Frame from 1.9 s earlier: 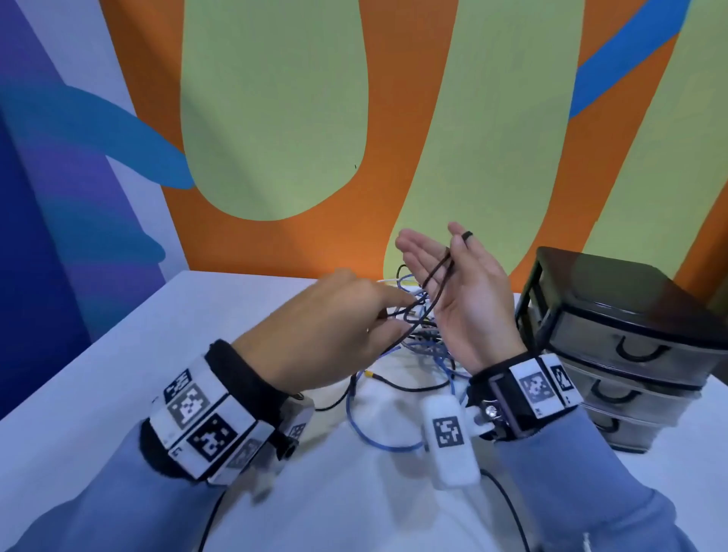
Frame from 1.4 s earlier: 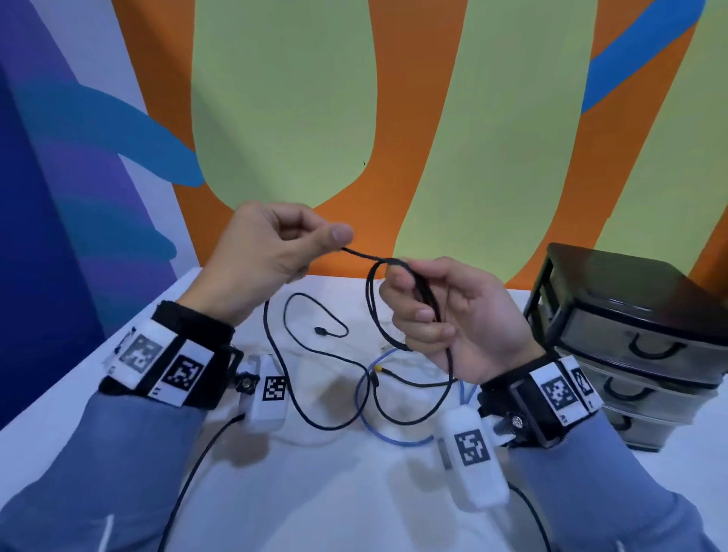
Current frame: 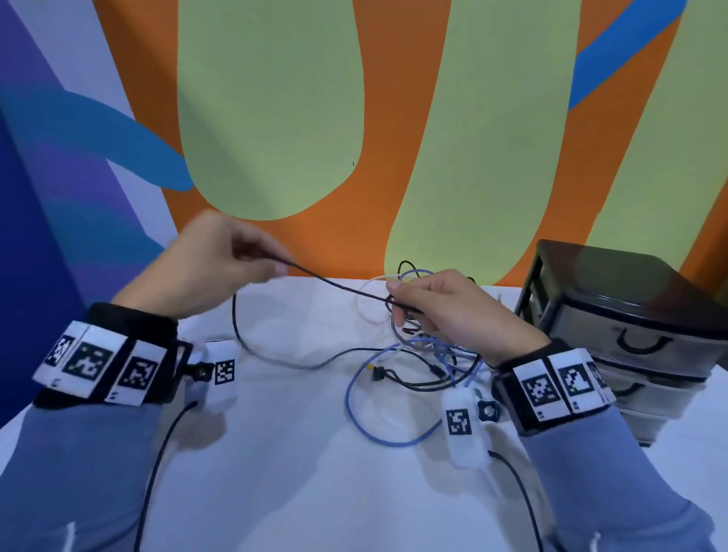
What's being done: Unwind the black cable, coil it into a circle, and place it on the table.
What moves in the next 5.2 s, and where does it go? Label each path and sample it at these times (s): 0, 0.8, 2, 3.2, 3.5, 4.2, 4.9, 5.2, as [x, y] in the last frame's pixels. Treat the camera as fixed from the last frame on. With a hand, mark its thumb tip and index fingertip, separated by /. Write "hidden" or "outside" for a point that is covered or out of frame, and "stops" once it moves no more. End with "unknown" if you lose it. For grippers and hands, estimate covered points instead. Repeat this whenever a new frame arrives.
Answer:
black USB cable: [381, 313] [438, 280] [429, 286] [379, 308] [380, 296] [379, 288] [393, 281] [382, 278]
left hand: [279, 267]/[288, 263] [431, 328]/[415, 333] [407, 294]/[420, 274] [389, 251]/[382, 268] [355, 262]/[363, 255] [377, 292]/[386, 241] [351, 256]/[347, 251] [362, 255]/[362, 255]
right hand: [390, 278]/[402, 325] [456, 229]/[440, 219] [458, 235]/[441, 229] [403, 254]/[397, 275] [398, 255]/[397, 277] [405, 253]/[385, 277] [426, 245]/[406, 262] [418, 244]/[397, 256]

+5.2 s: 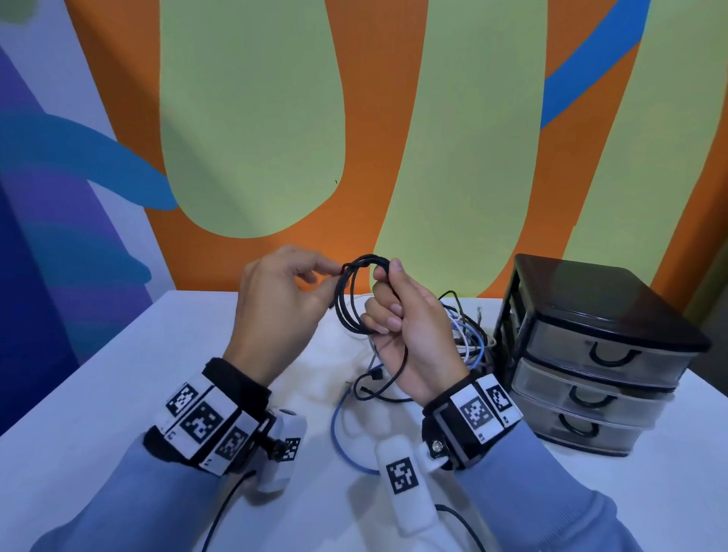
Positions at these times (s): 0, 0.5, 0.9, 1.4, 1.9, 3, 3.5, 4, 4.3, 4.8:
black USB cable: [362, 297] [370, 300] [374, 301] [401, 277] [397, 273] [355, 292] [363, 310] [374, 300] [378, 301] [368, 312]
left hand: [342, 274]/[341, 275] [362, 293]/[361, 288] [355, 294]/[343, 309] [376, 298]/[376, 334] [315, 263]/[301, 231] [352, 276]/[342, 226] [356, 310]/[355, 322] [336, 275]/[342, 283] [334, 266]/[343, 268] [357, 305]/[349, 291]
right hand: [396, 263]/[376, 276] [393, 268]/[377, 290] [396, 265]/[384, 289] [439, 250]/[421, 265] [442, 247]/[424, 261] [375, 269]/[352, 298] [382, 261]/[400, 310] [394, 258]/[401, 291] [398, 259]/[400, 289] [374, 282]/[384, 283]

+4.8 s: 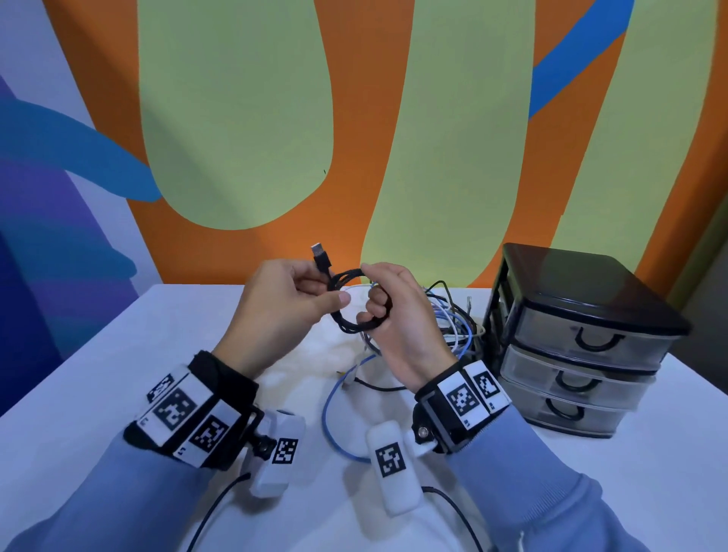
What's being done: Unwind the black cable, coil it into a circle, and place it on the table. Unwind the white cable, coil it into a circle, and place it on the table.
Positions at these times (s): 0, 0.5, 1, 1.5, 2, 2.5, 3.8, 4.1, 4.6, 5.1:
black USB cable: [357, 299] [340, 281] [304, 270] [237, 297] [232, 299] [221, 304] stops
white USB cable: [446, 320] [446, 320] [446, 320] [446, 320] [446, 320] [397, 246] [223, 260] [322, 314] [356, 258] [283, 217]
tangle of blue, grey and black cables: [445, 341] [445, 341] [445, 341] [400, 349] [401, 344] [396, 341] [400, 349] [400, 337] [393, 336] [385, 345]
left hand: [347, 295]/[339, 281] [326, 276]/[316, 272] [288, 262]/[282, 258] [218, 288]/[206, 290] [321, 286]/[305, 262] [354, 226]/[356, 246] [128, 214]/[144, 219] [270, 272]/[283, 267] [318, 227]/[324, 244] [160, 195]/[188, 210]
right hand: [364, 272]/[374, 273] [379, 263]/[382, 274] [364, 265]/[375, 264] [357, 339]/[368, 339] [343, 302]/[377, 329] [378, 283]/[387, 268] [374, 291]/[389, 312] [368, 269]/[410, 314] [381, 308]/[367, 308] [396, 264]/[384, 275]

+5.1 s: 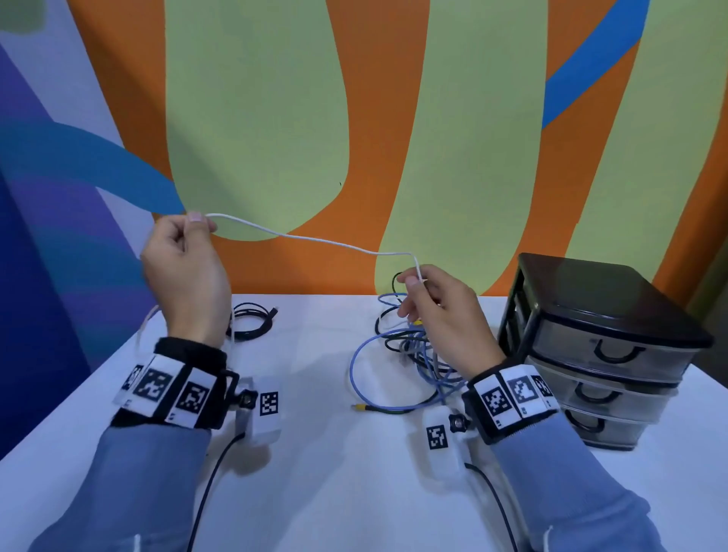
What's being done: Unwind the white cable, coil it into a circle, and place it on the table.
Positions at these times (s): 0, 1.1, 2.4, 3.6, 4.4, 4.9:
white USB cable: [313, 239] [365, 257] [403, 324] [377, 322] [365, 322] [369, 306]
left hand: [191, 214]/[216, 227] [324, 263]/[335, 268] [405, 341]/[385, 358] [382, 311]/[365, 325] [349, 286]/[361, 283] [361, 308]/[355, 247]
right hand: [413, 276]/[401, 286] [394, 266]/[368, 280] [409, 268]/[385, 273] [373, 293]/[350, 296] [375, 275]/[370, 297] [381, 275]/[373, 298]

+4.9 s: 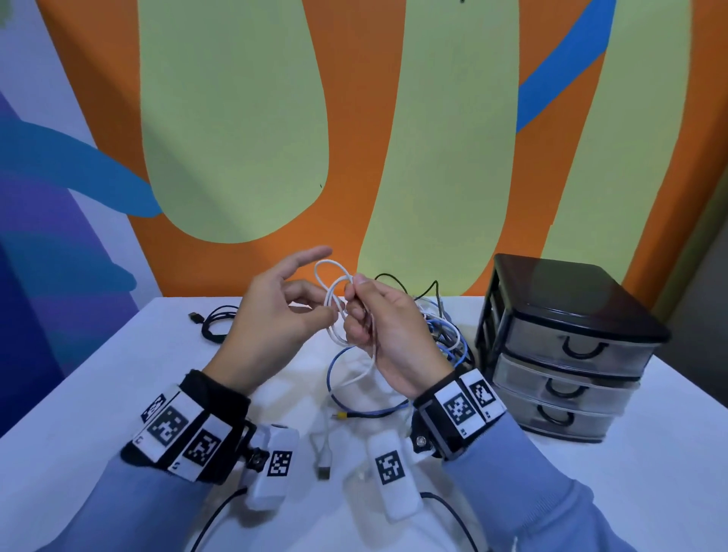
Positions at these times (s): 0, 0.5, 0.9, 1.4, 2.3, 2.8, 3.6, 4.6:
left hand: [338, 309]/[332, 249] [351, 315]/[353, 251] [341, 326]/[358, 313] [340, 329]/[350, 313] [310, 311]/[320, 322] [285, 277]/[300, 276] [315, 300]/[315, 309] [272, 286]/[277, 278]
right hand: [358, 277]/[350, 299] [358, 278]/[344, 306] [365, 278]/[363, 308] [361, 283]/[353, 305] [362, 275]/[342, 292] [368, 271]/[356, 293] [370, 272]/[363, 291] [360, 279]/[353, 304]

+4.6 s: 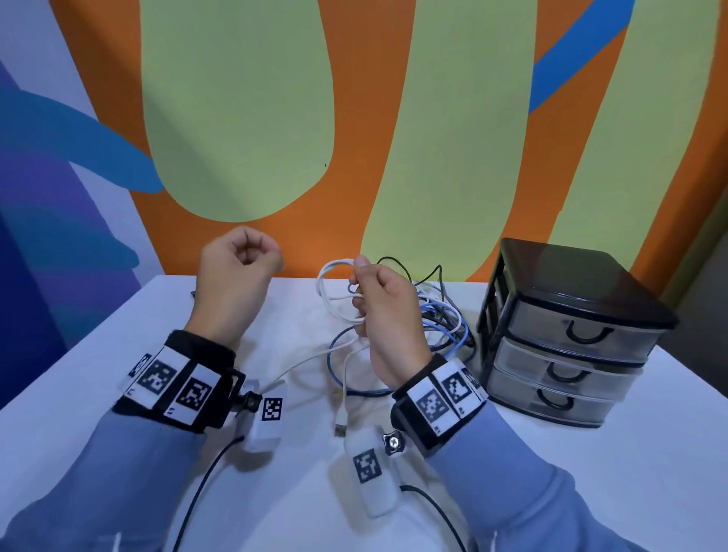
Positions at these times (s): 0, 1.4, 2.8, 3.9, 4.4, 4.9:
white USB cable: [340, 298] [348, 279] [360, 297] [339, 288] [317, 323] [333, 304]
left hand: [274, 263]/[280, 255] [342, 259]/[343, 267] [368, 305]/[358, 288] [304, 236]/[327, 221] [323, 260]/[330, 266] [333, 292]/[330, 268]
right hand: [363, 259]/[355, 283] [359, 271]/[347, 288] [355, 259]/[343, 258] [357, 265]/[353, 271] [333, 285]/[322, 297] [350, 268]/[336, 293]

